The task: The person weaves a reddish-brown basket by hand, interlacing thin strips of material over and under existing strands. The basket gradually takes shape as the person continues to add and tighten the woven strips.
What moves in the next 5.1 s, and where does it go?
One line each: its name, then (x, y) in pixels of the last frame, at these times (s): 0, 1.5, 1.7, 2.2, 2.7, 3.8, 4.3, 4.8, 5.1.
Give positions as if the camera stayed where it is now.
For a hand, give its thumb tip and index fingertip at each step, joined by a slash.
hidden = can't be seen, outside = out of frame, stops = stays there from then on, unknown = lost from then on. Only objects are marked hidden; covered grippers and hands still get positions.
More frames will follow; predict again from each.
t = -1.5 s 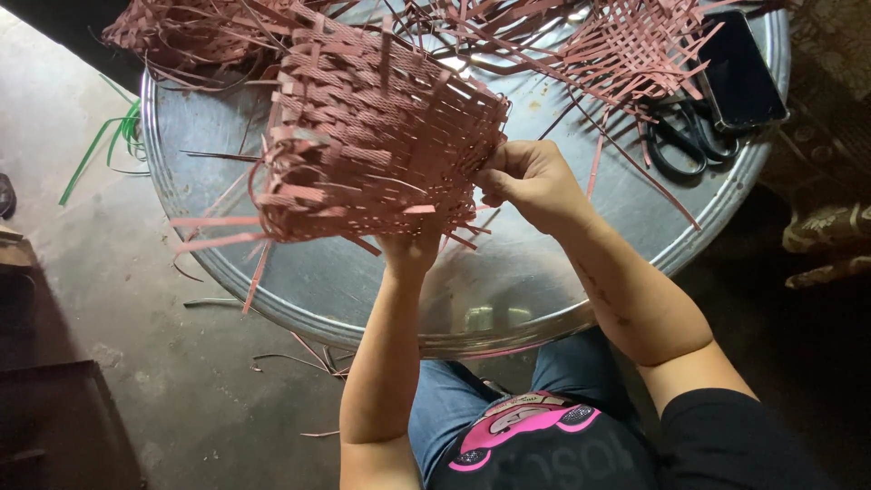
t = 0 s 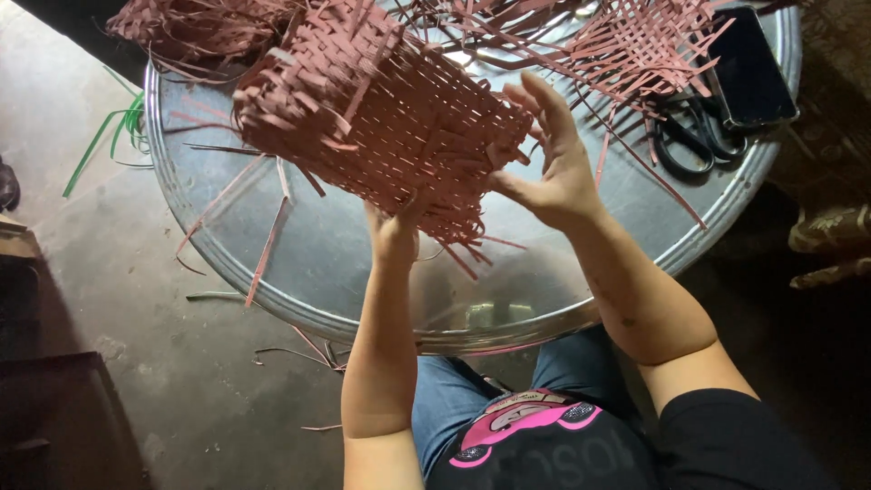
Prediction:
reddish-brown woven basket: (381, 120) (386, 114) (387, 114) (396, 119) (386, 115) (380, 114) (388, 121) (389, 143) (372, 126)
left hand: (438, 192)/(413, 158) (444, 185)/(414, 153) (437, 182)/(406, 151) (428, 183)/(402, 154) (425, 186)/(391, 155) (441, 188)/(404, 166) (456, 197)/(444, 189) (466, 198)/(459, 177) (448, 190)/(435, 167)
right hand: (488, 178)/(525, 77) (477, 166)/(487, 169) (480, 184)/(485, 179) (489, 167)/(485, 167) (485, 174)/(477, 176) (491, 170)/(494, 179) (495, 170)/(497, 182) (489, 170)/(487, 179) (484, 166)/(502, 152)

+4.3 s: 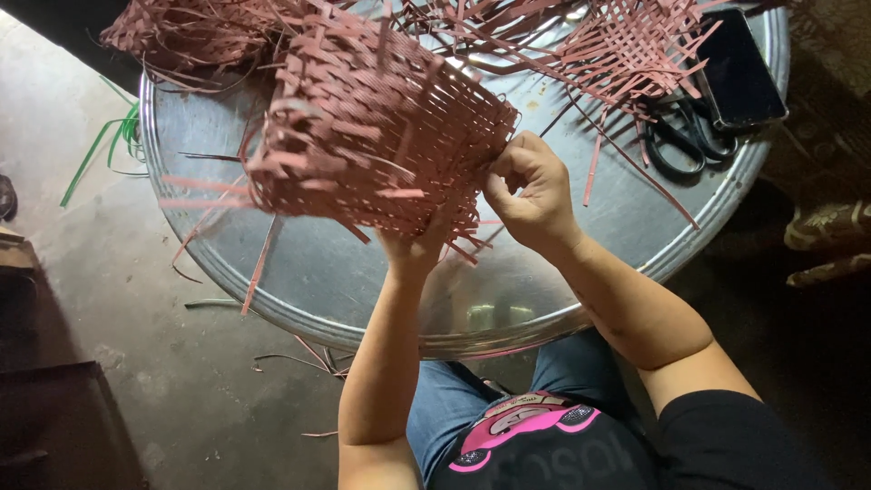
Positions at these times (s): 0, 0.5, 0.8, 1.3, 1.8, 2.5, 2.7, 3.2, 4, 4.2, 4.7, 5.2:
reddish-brown woven basket: (381, 125) (383, 147) (366, 130) (390, 122) (373, 119) (378, 118) (374, 117) (385, 117) (373, 115) (365, 121) (382, 117) (407, 111)
left hand: (451, 200)/(438, 192) (461, 201)/(453, 180) (442, 193)/(429, 171) (442, 188)/(417, 162) (437, 188)/(401, 155) (432, 193)/(394, 167) (426, 193)/(388, 164) (440, 195)/(399, 164) (436, 193)/(412, 172) (425, 192)/(399, 166) (436, 196)/(415, 166) (456, 199)/(423, 159)
right hand: (489, 173)/(491, 185) (483, 173)/(480, 182) (478, 169)/(495, 155) (480, 174)/(509, 96) (469, 166)/(479, 168) (488, 171)/(483, 174) (479, 173)/(479, 172) (487, 170)/(489, 180) (466, 173)/(477, 172) (479, 165)/(503, 138) (478, 172)/(508, 97) (477, 140)/(497, 136)

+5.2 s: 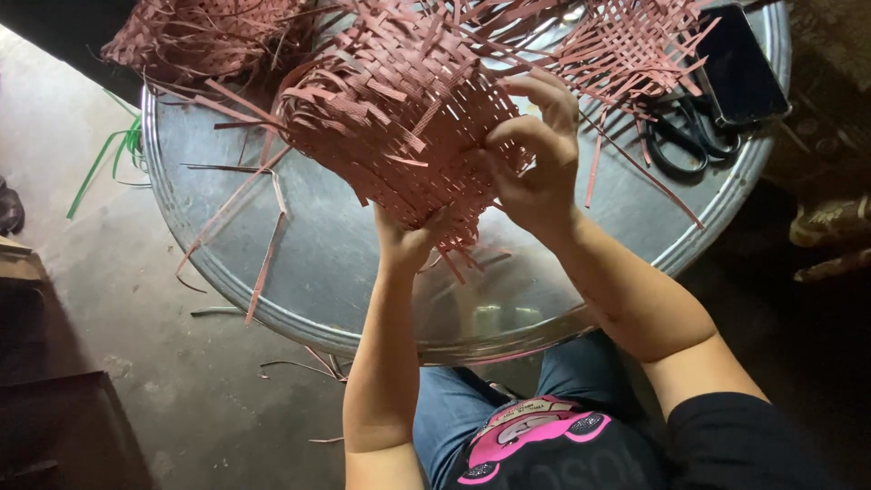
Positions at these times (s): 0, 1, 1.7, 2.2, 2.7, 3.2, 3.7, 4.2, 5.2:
reddish-brown woven basket: (401, 120) (374, 135) (369, 136) (378, 138) (370, 137) (363, 140) (353, 139) (359, 139) (370, 142)
left hand: (453, 205)/(419, 166) (353, 169)/(383, 151) (371, 177)/(390, 160) (372, 175)/(397, 162) (374, 193)/(391, 164) (388, 194)/(410, 174) (371, 197)/(380, 163) (379, 200)/(397, 169) (370, 187)/(389, 164)
right hand: (472, 147)/(491, 143) (460, 183)/(454, 177) (472, 180)/(470, 190) (465, 182)/(469, 199) (476, 171)/(479, 180) (474, 183)/(477, 188) (461, 182)/(465, 177) (454, 196)/(455, 178) (463, 187)/(466, 190)

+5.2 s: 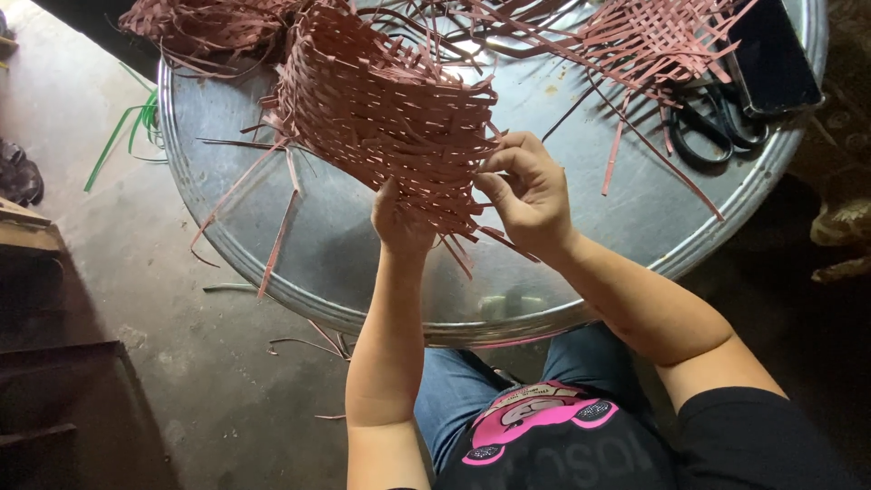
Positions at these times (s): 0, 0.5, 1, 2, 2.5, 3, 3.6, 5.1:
reddish-brown woven basket: (388, 122) (381, 124) (382, 123) (387, 123) (362, 126) (354, 126) (433, 101) (389, 109)
left hand: (385, 169)/(406, 147) (391, 187)/(402, 159) (419, 193)/(414, 166) (409, 188)/(414, 158) (391, 185)/(421, 168) (395, 187)/(394, 155) (413, 177)/(323, 158) (459, 175)/(449, 177)
right hand: (482, 171)/(484, 176) (489, 171)/(494, 181) (491, 172)/(501, 178) (494, 194)/(513, 181) (525, 146)/(517, 142) (482, 141)/(468, 146) (559, 110)/(562, 85) (470, 173)/(457, 160)

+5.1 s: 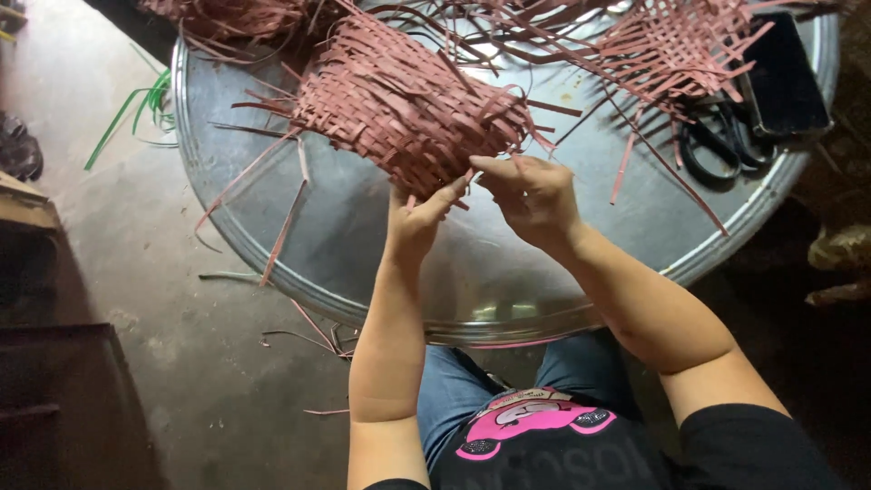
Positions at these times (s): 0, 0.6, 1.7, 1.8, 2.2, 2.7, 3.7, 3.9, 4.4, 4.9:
reddish-brown woven basket: (408, 106) (417, 121) (405, 130) (401, 132) (394, 141) (394, 157) (412, 143) (414, 141) (412, 145) (400, 143)
left hand: (473, 177)/(462, 178) (476, 198)/(471, 179) (473, 186)/(464, 177) (471, 189)/(461, 180) (473, 188)/(471, 189) (461, 185)/(455, 188) (465, 185)/(458, 181) (471, 191)/(465, 180) (474, 197)/(450, 180) (427, 178)/(417, 165)
right hand: (484, 175)/(472, 162) (488, 177)/(479, 177) (486, 181)/(483, 187) (486, 179)/(481, 184) (487, 183)/(486, 188) (489, 180)/(487, 180) (472, 181)/(515, 106) (474, 182)/(520, 105) (470, 182)/(521, 115) (514, 177)/(525, 168)

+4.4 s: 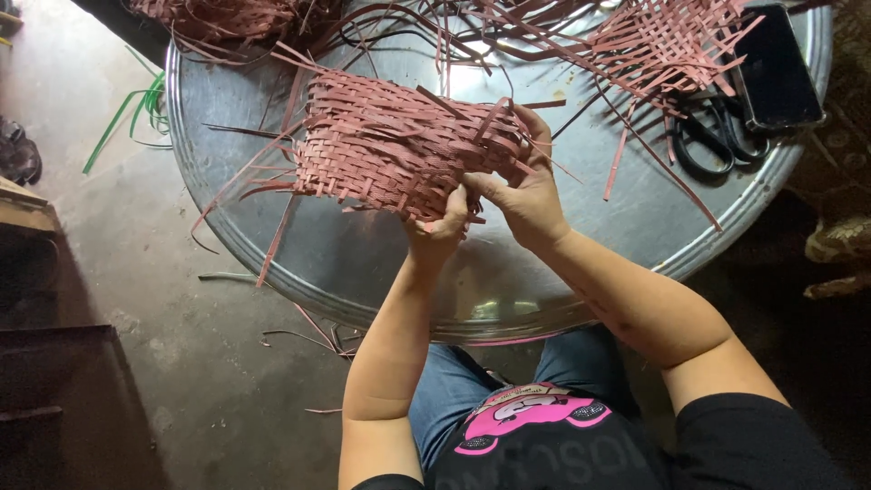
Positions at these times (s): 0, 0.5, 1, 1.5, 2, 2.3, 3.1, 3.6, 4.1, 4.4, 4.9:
reddish-brown woven basket: (406, 143) (394, 141) (369, 134) (364, 126) (358, 134) (357, 140) (368, 159) (374, 139) (404, 128) (403, 132) (389, 132)
left hand: (469, 194)/(444, 177) (420, 176)/(411, 163) (425, 192)/(425, 173) (437, 178)/(431, 166) (459, 196)/(453, 183) (466, 194)/(458, 189) (475, 193)/(469, 189) (438, 192)/(440, 179) (404, 172)/(411, 169) (400, 180)/(407, 173) (417, 179)/(419, 200)
right hand: (463, 179)/(513, 111) (506, 174)/(517, 165) (508, 163)/(511, 130) (492, 177)/(472, 160) (487, 162)/(485, 160) (486, 164)/(486, 166) (492, 161)/(492, 162) (461, 188)/(466, 192) (466, 160)/(466, 123) (472, 164)/(475, 121) (530, 156)/(520, 137)

